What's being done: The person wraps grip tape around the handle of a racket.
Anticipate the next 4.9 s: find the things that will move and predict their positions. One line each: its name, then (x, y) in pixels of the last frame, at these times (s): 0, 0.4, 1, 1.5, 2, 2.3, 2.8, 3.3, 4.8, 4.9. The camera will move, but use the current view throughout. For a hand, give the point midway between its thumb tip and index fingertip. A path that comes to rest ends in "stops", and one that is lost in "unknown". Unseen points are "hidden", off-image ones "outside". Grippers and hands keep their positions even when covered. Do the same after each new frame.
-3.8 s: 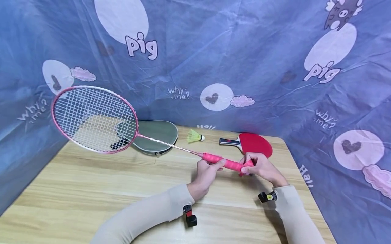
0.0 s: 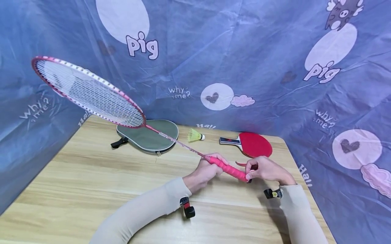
pink and white badminton racket: (150, 128) (148, 128) (142, 128) (143, 124) (145, 127) (150, 121) (146, 116) (144, 120) (137, 126) (136, 126)
pink grip tape: (238, 174) (243, 173) (241, 170) (242, 171) (243, 174) (243, 176) (240, 168) (240, 171) (241, 165) (241, 165)
left hand: (228, 171) (227, 166) (228, 161) (229, 162) (231, 165) (229, 165) (228, 153) (228, 160) (228, 155) (229, 156)
right hand: (252, 178) (254, 175) (249, 174) (250, 174) (254, 175) (254, 177) (248, 172) (254, 171) (256, 166) (256, 165)

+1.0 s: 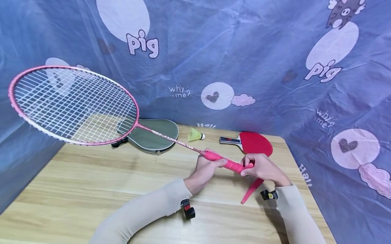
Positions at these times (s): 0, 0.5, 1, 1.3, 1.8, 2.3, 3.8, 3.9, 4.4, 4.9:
pink and white badminton racket: (142, 127) (143, 123) (145, 126) (150, 120) (146, 115) (144, 119) (137, 125) (136, 125) (134, 126) (131, 128)
pink grip tape: (241, 169) (242, 171) (243, 173) (243, 175) (241, 167) (241, 170) (241, 164) (241, 164) (241, 166) (240, 160)
right hand: (249, 173) (251, 174) (254, 174) (255, 176) (248, 171) (255, 171) (256, 165) (256, 165) stops

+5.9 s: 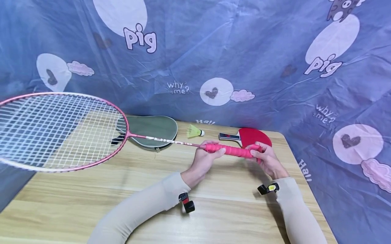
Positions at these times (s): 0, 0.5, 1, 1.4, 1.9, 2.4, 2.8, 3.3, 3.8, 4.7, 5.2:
pink and white badminton racket: (131, 135) (132, 142) (136, 140) (138, 121) (137, 121) (138, 109) (137, 109) (142, 106) (131, 119) (130, 137) (129, 136)
pink grip tape: (239, 152) (239, 152) (239, 155) (235, 156) (231, 155) (227, 156) (225, 155) (224, 153) stops
left hand: (227, 147) (225, 149) (227, 151) (221, 146) (219, 146) (219, 146) (217, 148) (218, 141) (217, 149) (218, 155) (219, 155)
right hand: (257, 153) (257, 149) (256, 149) (251, 154) (248, 154) (243, 155) (243, 156) (244, 154) (246, 153) (252, 151) (247, 150)

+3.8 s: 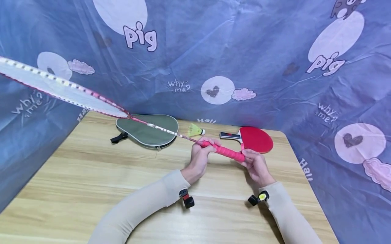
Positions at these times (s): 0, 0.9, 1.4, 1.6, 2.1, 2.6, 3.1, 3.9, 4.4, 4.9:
pink and white badminton racket: (131, 117) (130, 136) (129, 135) (127, 135) (129, 135) (127, 134) (132, 136) (143, 160) (148, 168) (152, 171)
pink grip tape: (227, 152) (228, 151) (227, 150) (227, 148) (226, 151) (228, 150) (226, 151) (221, 167) (222, 172) (225, 178)
left hand: (219, 148) (220, 154) (220, 154) (219, 152) (220, 154) (220, 154) (220, 146) (209, 166) (206, 177) (196, 174)
right hand: (248, 152) (253, 150) (249, 149) (248, 149) (246, 153) (251, 152) (252, 154) (249, 168) (248, 174) (252, 181)

